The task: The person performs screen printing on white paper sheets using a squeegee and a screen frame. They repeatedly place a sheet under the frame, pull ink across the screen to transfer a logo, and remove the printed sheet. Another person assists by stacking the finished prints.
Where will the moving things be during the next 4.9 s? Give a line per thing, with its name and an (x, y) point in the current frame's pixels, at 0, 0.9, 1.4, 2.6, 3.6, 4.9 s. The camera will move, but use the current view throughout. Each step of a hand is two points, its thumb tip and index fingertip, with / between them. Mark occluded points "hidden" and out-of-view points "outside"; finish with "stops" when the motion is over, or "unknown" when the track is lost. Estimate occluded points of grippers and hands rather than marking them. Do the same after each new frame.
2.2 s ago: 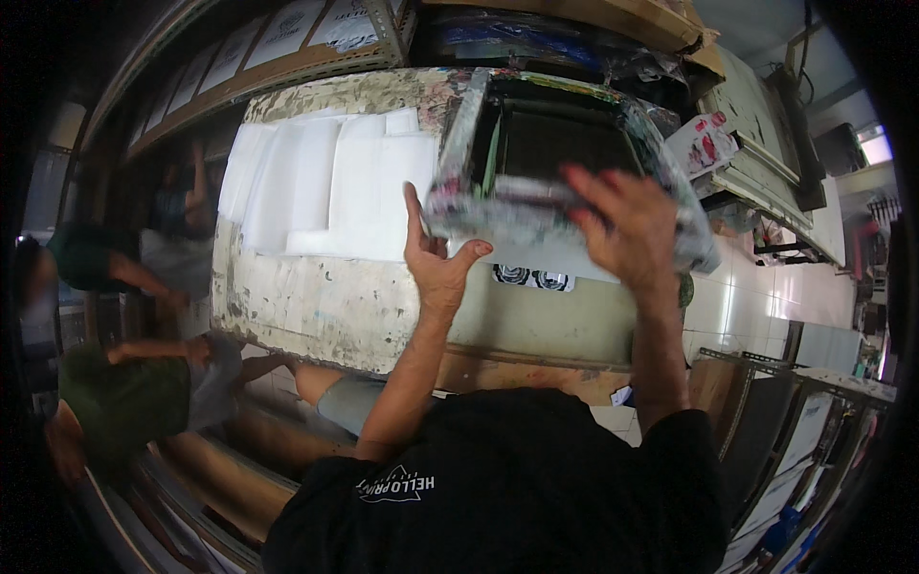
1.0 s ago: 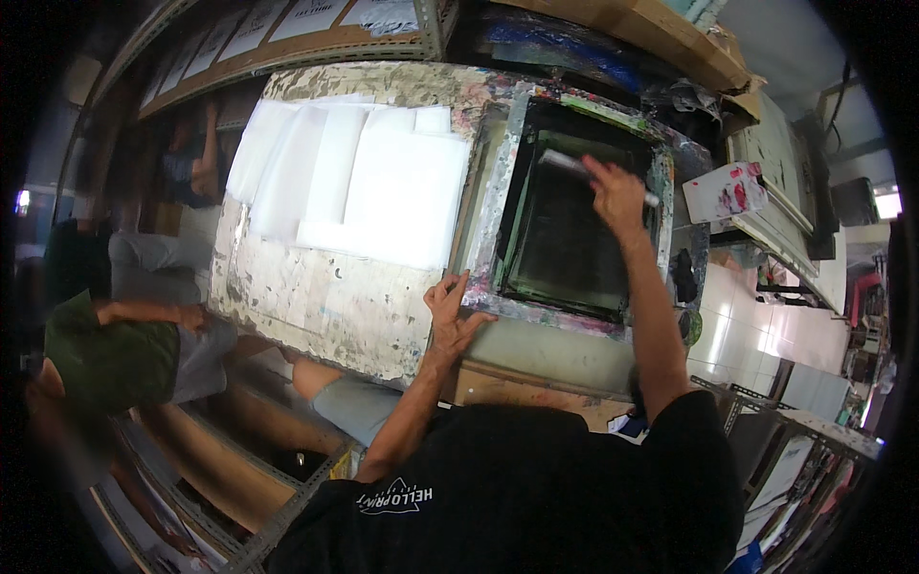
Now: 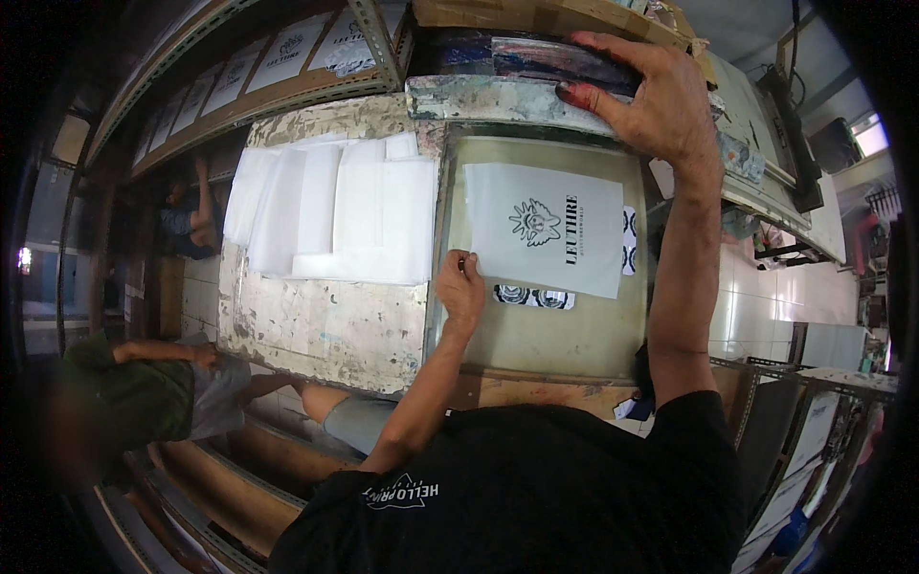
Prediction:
paint-stained screen printing frame: (567, 98) (539, 106) (544, 103) (550, 100) (568, 106) (548, 210)
ink-stained squeegee: (572, 62) (568, 78) (571, 78) (562, 68) (568, 66) (551, 278)
white paper sheet: (544, 230) (305, 307) (305, 307) hidden hidden hidden
white paper sheet: hidden (368, 225) (373, 222) (513, 214) (540, 228) hidden
left hand: (470, 256)/(466, 257) (237, 347)/(228, 358) (357, 234)/(354, 232) (464, 239)/(457, 235) (578, 280)/(583, 248) (481, 320)/(452, 278)
right hand: (578, 93)/(581, 39) (582, 107)/(587, 51) (582, 106)/(587, 51) (575, 98)/(583, 46) (573, 94)/(591, 49) (544, 284)/(532, 251)

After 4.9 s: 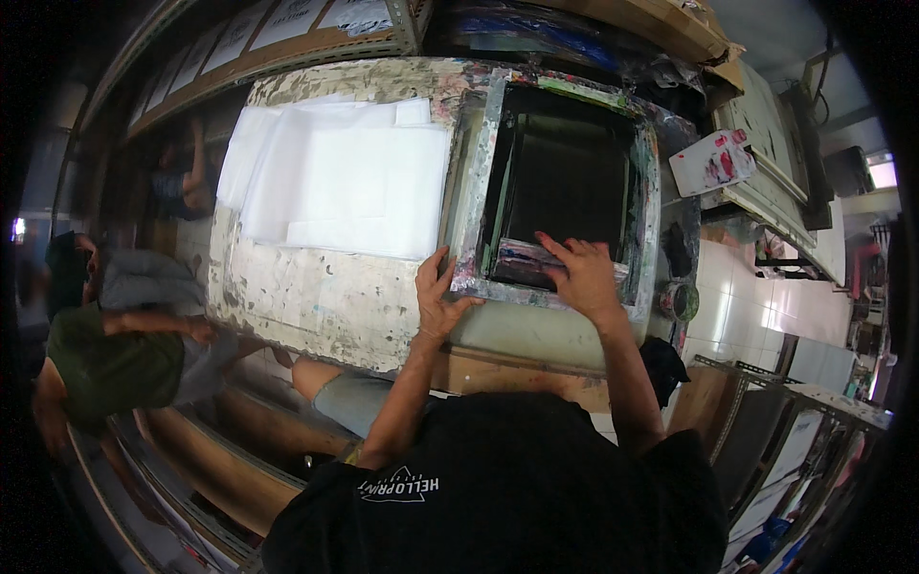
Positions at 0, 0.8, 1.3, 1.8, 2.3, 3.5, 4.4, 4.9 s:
paint-stained screen printing frame: (563, 194) (558, 195) (581, 178) (621, 83) (593, 62) (597, 61) (602, 62) (608, 76)
ink-stained squeegee: (560, 265) (583, 129) (592, 259) (629, 44) (622, 33) stops
white paper sheet: hidden hidden hidden (551, 210) (454, 199) (331, 282) stops
white paper sheet: (366, 187) (366, 187) (366, 187) (366, 187) (366, 187) (356, 189) (325, 168) (523, 189)
left hand: (483, 302)/(457, 256) (480, 304)/(457, 263) (477, 272)/(445, 238) (474, 238)/(459, 233) (356, 248)/(358, 249) (375, 193)/(365, 192) (360, 165)/(356, 167) (541, 236)/(540, 203)
right hand: (553, 271)/(544, 236) (575, 134)/(566, 108) (568, 276)/(569, 233) (622, 70)/(636, 23) (637, 54)/(639, 5) (627, 59)/(643, 13) stops

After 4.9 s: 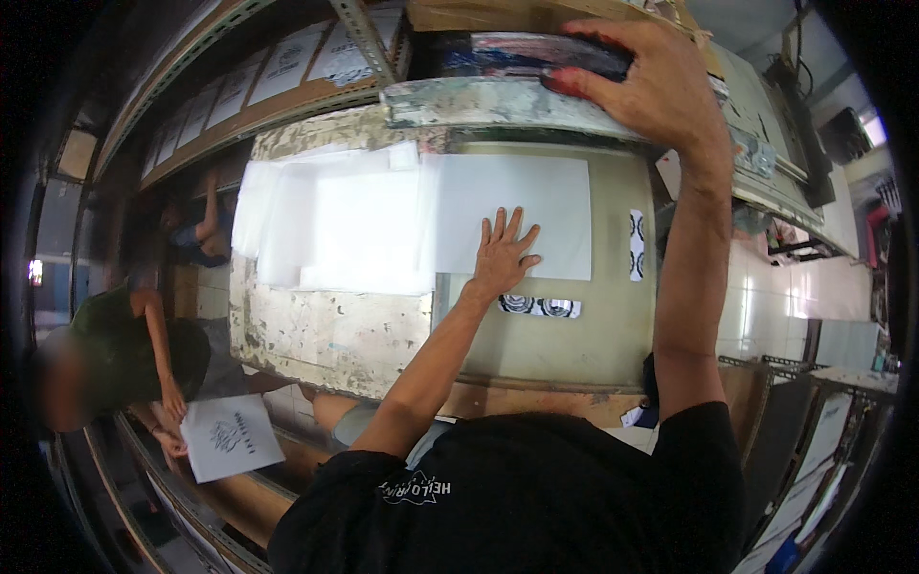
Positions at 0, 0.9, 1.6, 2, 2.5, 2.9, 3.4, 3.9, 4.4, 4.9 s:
paint-stained screen printing frame: (553, 100) (563, 103) (559, 199) (552, 215) (548, 217) (549, 216) (563, 161) (568, 94) (527, 96) (531, 89)
ink-stained squeegee: (557, 56) (560, 55) (564, 246) (556, 279) (568, 147) (565, 199) (572, 149) (573, 55) (560, 62) (563, 54)
white paper sheet: (513, 217) (546, 236) hidden hidden hidden hidden (542, 252) (550, 233) (356, 277) (298, 329)
left hand: (539, 260)/(535, 228) (584, 287)/(582, 254) (492, 296)/(442, 239) (487, 330)/(459, 287) (489, 333)/(460, 292) (488, 330)/(453, 293) (460, 238)/(427, 211) (465, 263)/(462, 265) (295, 336)/(289, 340) (388, 228)/(378, 224)
right hand: (562, 79)/(575, 29) (561, 81)/(576, 40) (560, 259)/(554, 219) (549, 295)/(537, 256) (561, 155)/(550, 122) (561, 207)/(545, 186) (565, 199)/(574, 126) (572, 84)/(575, 28) stops

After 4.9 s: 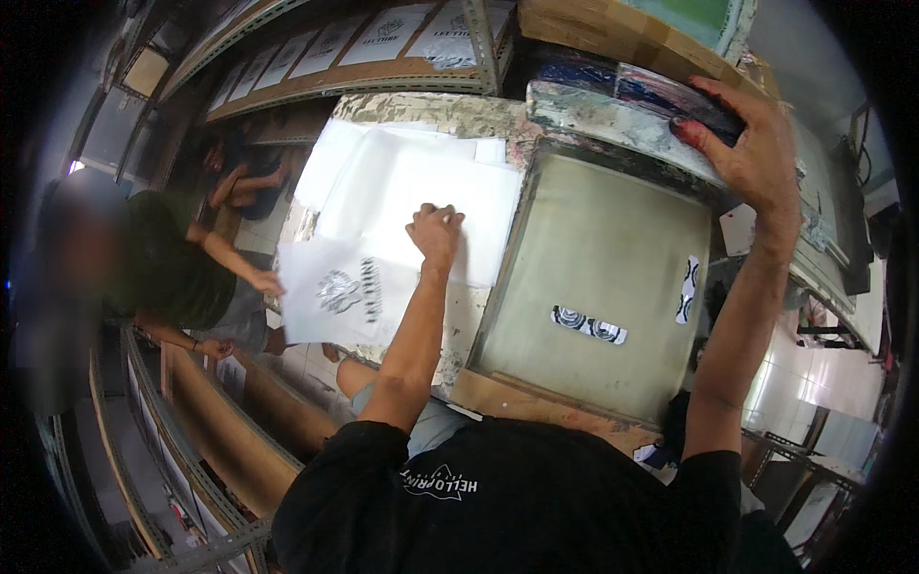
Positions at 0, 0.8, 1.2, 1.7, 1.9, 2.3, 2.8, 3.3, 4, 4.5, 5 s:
paint-stained screen printing frame: (646, 122) (671, 136) (672, 135) (645, 209) (630, 236) (616, 239) (612, 244) (623, 238) (667, 130) (668, 124) (663, 123)
ink-stained squeegee: (679, 99) (680, 95) (681, 97) (655, 210) (633, 288) (615, 286) (642, 168) (629, 302) (681, 96) stops
white paper sheet: (438, 215) (598, 241) (606, 260) (616, 293) hidden hidden hidden hidden (614, 263) (609, 263) (577, 247)
left hand: (458, 216)/(450, 210) (628, 303)/(640, 280) (633, 330)/(647, 308) (590, 294)/(536, 216) (551, 321)/(512, 253) (533, 338)/(514, 295) (538, 339)/(515, 296) (541, 327)/(510, 286) (540, 284)/(526, 277) (546, 270)/(536, 267) (512, 236)/(513, 245)
right hand: (683, 127)/(696, 82) (680, 122)/(701, 83) (682, 119)/(702, 83) (663, 237)/(669, 188) (627, 296)/(626, 260) (605, 299)/(604, 257) (639, 179)/(633, 148) (618, 305)/(613, 269) (681, 117)/(689, 72) (684, 116)/(691, 71) (686, 112)/(699, 73)

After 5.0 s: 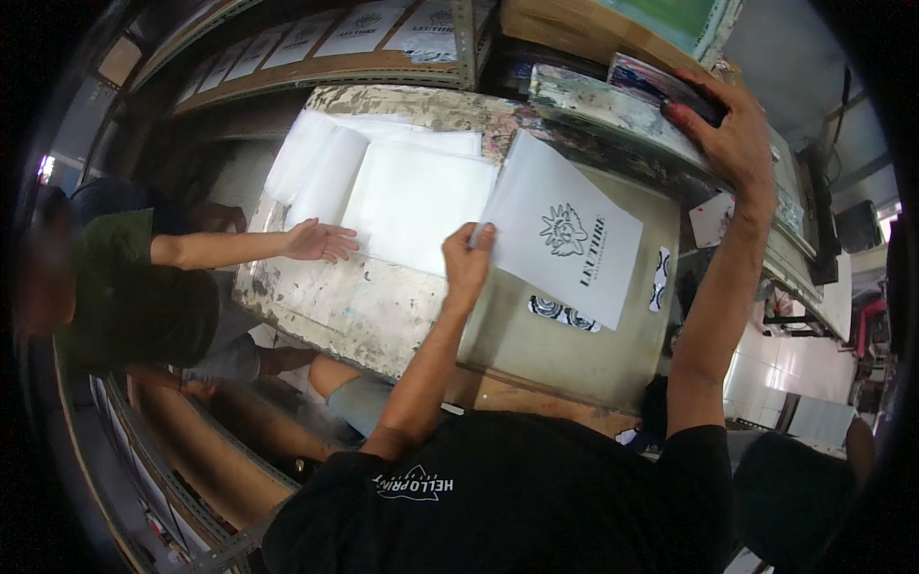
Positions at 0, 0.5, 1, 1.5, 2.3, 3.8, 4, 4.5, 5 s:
paint-stained screen printing frame: (643, 118) (633, 117) (630, 115) (635, 114) (654, 123) (587, 234) (588, 234) (609, 218) (647, 127)
ink-stained squeegee: (665, 89) (662, 93) (663, 90) (659, 88) (666, 86) (611, 170) (609, 193) (615, 280) (662, 102)
white paper sheet: (561, 232) (392, 244) (269, 481) stops
white paper sheet: (416, 205) (416, 205) (411, 207) (523, 240) (579, 251) hidden hidden hidden (585, 252)
left hand: (487, 228)/(487, 237) (319, 256)/(294, 264) (450, 233)/(445, 231) (551, 282)/(553, 252) (599, 306)/(609, 277) (509, 331)/(488, 287) (509, 330)/(488, 287) (520, 287)/(489, 248) (508, 275)/(489, 261)
right hand: (666, 108)/(679, 74) (666, 114)/(676, 78) (663, 108)/(678, 73) (667, 107)/(678, 68) (661, 104)/(679, 78) (607, 175)/(599, 147) (605, 197)/(594, 175) (590, 302)/(604, 258) (659, 121)/(670, 81)

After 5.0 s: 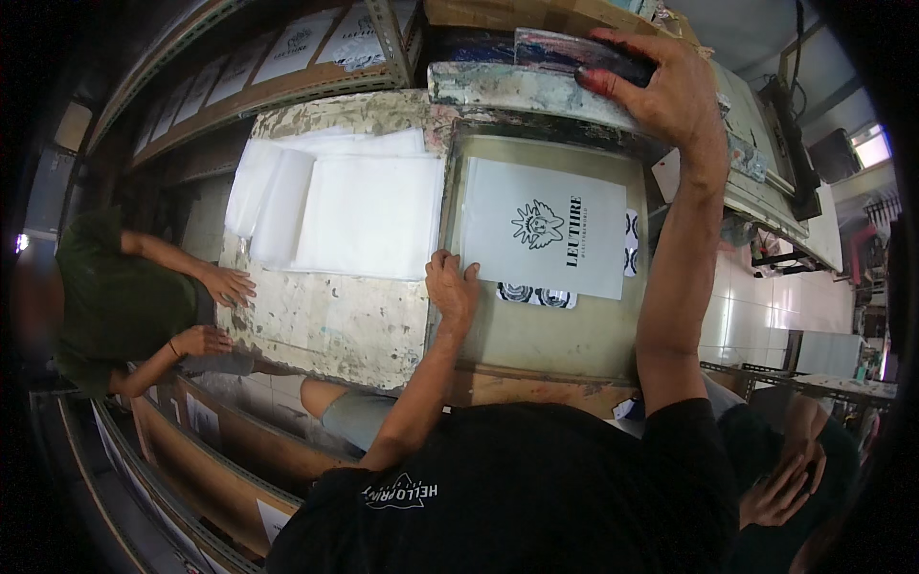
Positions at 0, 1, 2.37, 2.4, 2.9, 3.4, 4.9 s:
paint-stained screen printing frame: (577, 89) (564, 83) (556, 83) (558, 82) (571, 88) (575, 86) (546, 207)
ink-stained squeegee: (589, 59) (587, 56) (586, 58) (586, 58) (584, 58) (586, 51) (563, 165)
white paper sheet: (543, 230) (463, 222) (232, 472) stops
white paper sheet: (370, 214) (370, 214) (346, 159) (354, 156) (509, 221) hidden hidden
left hand: (475, 265)/(454, 255) (380, 243)/(383, 242) (383, 162)/(387, 155) (402, 173)/(406, 165) (544, 263)/(547, 234) unknown
right hand: (589, 79)/(595, 36) (587, 73)/(598, 32) (590, 78)/(601, 36) (590, 79)/(602, 36) (592, 77)/(598, 35) (586, 69)/(604, 35) (556, 182)/(550, 142)

